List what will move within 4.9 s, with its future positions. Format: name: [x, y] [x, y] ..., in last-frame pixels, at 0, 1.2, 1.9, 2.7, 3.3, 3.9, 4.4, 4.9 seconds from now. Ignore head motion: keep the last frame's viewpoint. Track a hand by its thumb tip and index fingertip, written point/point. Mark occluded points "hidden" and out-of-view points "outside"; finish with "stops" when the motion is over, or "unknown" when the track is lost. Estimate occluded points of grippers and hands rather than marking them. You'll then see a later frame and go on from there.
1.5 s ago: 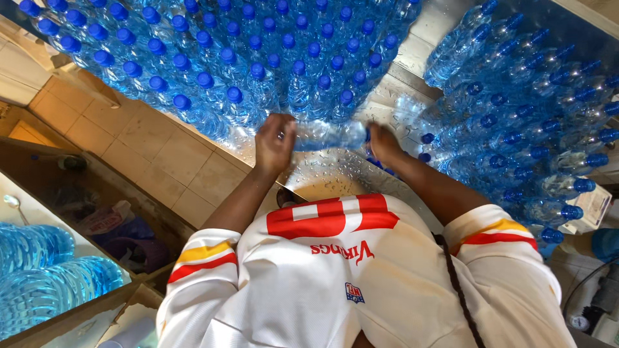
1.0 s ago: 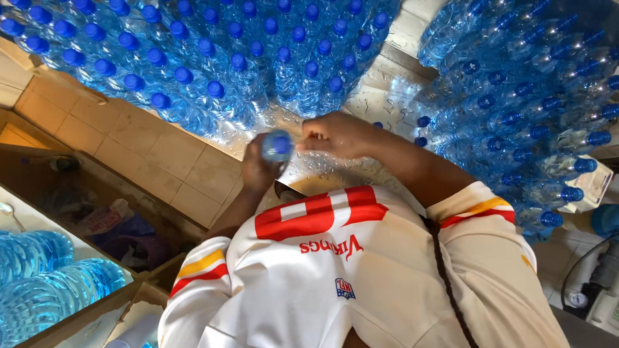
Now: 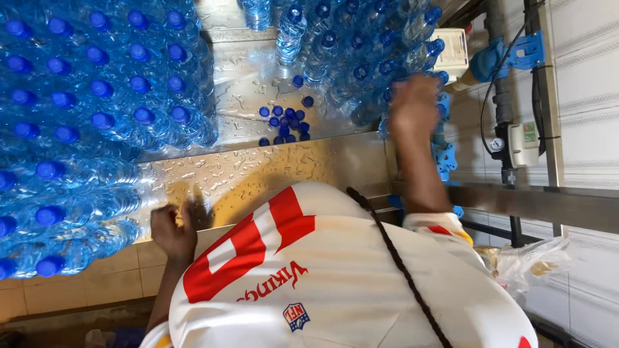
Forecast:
clear blue water bottle: [389, 114] [206, 137] [180, 161] [154, 171] [134, 171] stops
left hand: [187, 199]/[176, 203] [166, 165]/[147, 144] [114, 186]/[127, 184] [117, 242]/[53, 258] [132, 240]/[94, 257] [121, 235]/[75, 273] [173, 186]/[154, 185] [181, 169]/[172, 164]
right hand: [410, 95]/[414, 88] [242, 100]/[236, 108] [200, 111]/[200, 118] [125, 174]/[126, 157] [45, 197]/[51, 165] [78, 170]/[61, 136] [259, 156]/[252, 155] [346, 64]/[351, 55]

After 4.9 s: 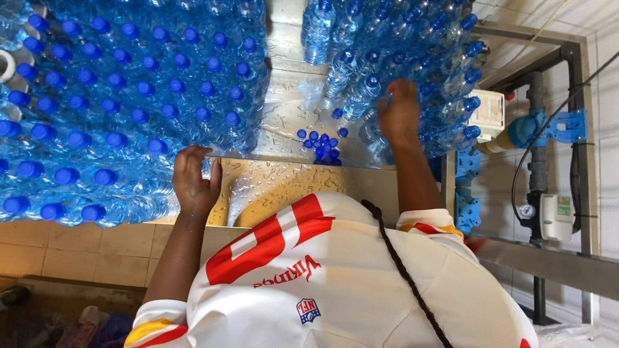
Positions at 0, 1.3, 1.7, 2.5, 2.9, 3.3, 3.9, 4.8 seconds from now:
clear blue water bottle: [381, 124] [221, 164] [230, 167] [213, 188] [179, 193] [172, 179] stops
clear blue water bottle: hidden hidden hidden hidden hidden hidden [403, 143] [265, 173]
left hand: [217, 159]/[211, 153] [176, 169]/[186, 178] [193, 166]/[202, 177] [228, 186]/[193, 182] [209, 190]/[163, 188] [203, 186]/[161, 188] [218, 182]/[213, 183] [212, 171]/[226, 162]
right hand: [382, 102]/[387, 94] [257, 142]/[252, 124] [261, 120]/[256, 134] [209, 169]/[236, 170] [285, 138]/[284, 122] [315, 141]/[320, 131] [418, 124]/[429, 116] [301, 132]/[291, 137]

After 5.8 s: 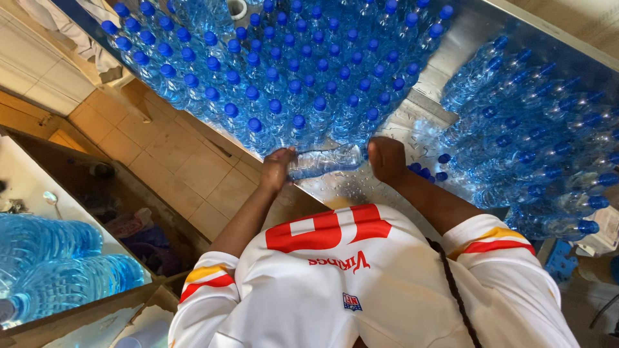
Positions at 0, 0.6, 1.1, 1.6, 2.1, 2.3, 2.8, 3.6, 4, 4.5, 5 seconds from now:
clear blue water bottle: [327, 160] [283, 161] [290, 154] stops
clear blue water bottle: hidden hidden hidden hidden [549, 220] [541, 222] [518, 225] [365, 172] [359, 175] [359, 155] [337, 132]
left hand: [299, 149]/[301, 157] [303, 172]/[277, 157] [304, 170]/[279, 158] [334, 184]/[316, 189] [372, 169]/[355, 170] [377, 170]/[361, 171] [362, 178]/[355, 177] [341, 155]/[341, 163] [339, 154]/[337, 168] [340, 173]/[337, 149] [345, 175]/[350, 160]
right hand: [371, 144]/[369, 160] [268, 159]/[293, 158] [334, 183]/[348, 159] [418, 181]/[429, 169] [609, 209]/outside [590, 212]/[610, 215] [548, 221]/[553, 228] [398, 177]/[416, 174] [390, 187]/[402, 173] [393, 140]/[393, 150] [338, 115]/[346, 109]

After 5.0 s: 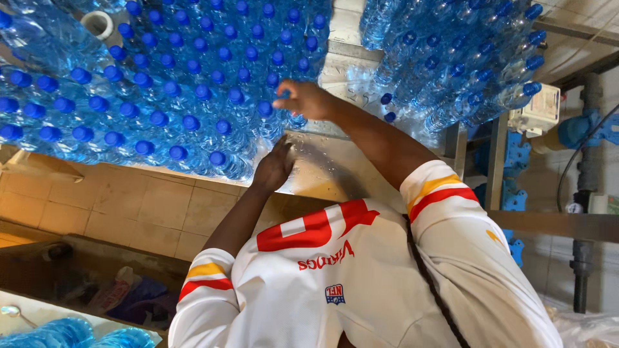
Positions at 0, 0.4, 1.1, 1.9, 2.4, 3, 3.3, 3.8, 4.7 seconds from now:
clear blue water bottle: hidden hidden [410, 79] [401, 94] [329, 134] [318, 136] [311, 141] [315, 151] [262, 155]
left hand: [299, 160]/[297, 142] [317, 145]/[319, 137] [338, 140]/[339, 135] [328, 141]/[330, 138] [297, 123]/[294, 123] [278, 136]/[283, 136] [296, 156]/[288, 141] [274, 145]/[281, 152] [293, 167]/[286, 164]
right hand: [261, 108]/[268, 96] [344, 125]/[345, 119] [411, 56]/[426, 37] [409, 84]/[411, 77] [375, 118]/[368, 107] [355, 125]/[353, 123] [350, 124]/[355, 158] [362, 145]/[364, 141] [246, 164]/[253, 144]

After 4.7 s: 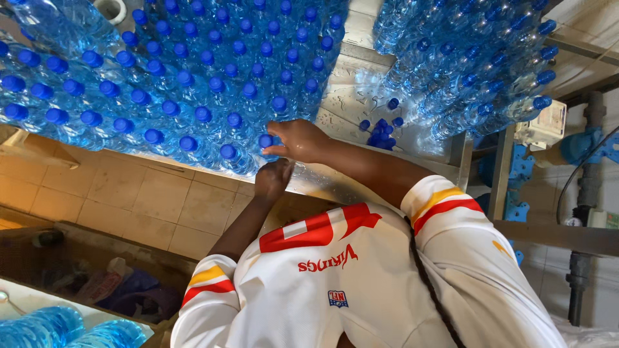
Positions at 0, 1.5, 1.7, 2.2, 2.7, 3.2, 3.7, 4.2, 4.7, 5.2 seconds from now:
clear blue water bottle: hidden [400, 78] [375, 103] [336, 145] [318, 162] [302, 178] [270, 173] [263, 161] stops
blue bottle cap: hidden hidden hidden hidden hidden hidden hidden [385, 115] [423, 124] hidden
left hand: [301, 164]/[294, 161] [336, 149]/[334, 147] [321, 126]/[324, 132] [303, 135]/[309, 143] [290, 155]/[296, 164] [293, 194]/[274, 173] [287, 181]/[259, 172] [298, 188]/[280, 198] [347, 153]/[332, 161] [346, 148]/[334, 154]
right hand: [258, 157]/[266, 138] [399, 61]/[406, 54] [402, 95]/[403, 93] [378, 132]/[376, 119] [359, 139]/[351, 142] [333, 155]/[342, 176] [276, 172]/[291, 168] [374, 118]/[380, 106] [423, 112]/[425, 109] [484, 101]/[483, 101]

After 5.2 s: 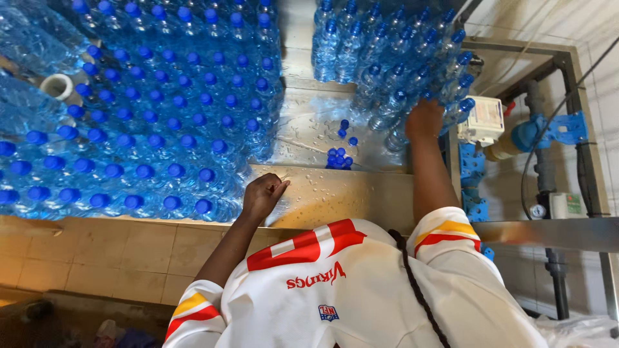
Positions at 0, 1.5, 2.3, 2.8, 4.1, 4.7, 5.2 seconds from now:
clear blue water bottle: [400, 133] [287, 175] [291, 160] [280, 145] [260, 161] [261, 163] hidden
clear blue water bottle: hidden hidden hidden hidden hidden [381, 112] [333, 118]
blue bottle cap: hidden [329, 167] [320, 137] [314, 117] hidden hidden hidden
left hand: [292, 182]/[283, 190] [268, 179]/[255, 166] [244, 155]/[253, 160] [262, 173]/[241, 147] [258, 169]/[263, 149] [257, 168]/[267, 141] [266, 141]/[257, 121]
right hand: [416, 113]/[415, 113] [318, 148]/[312, 159] [334, 149]/[342, 146] [301, 119]/[307, 122] [346, 165]/[343, 161] [393, 89]/[392, 76] [378, 102]/[373, 94]

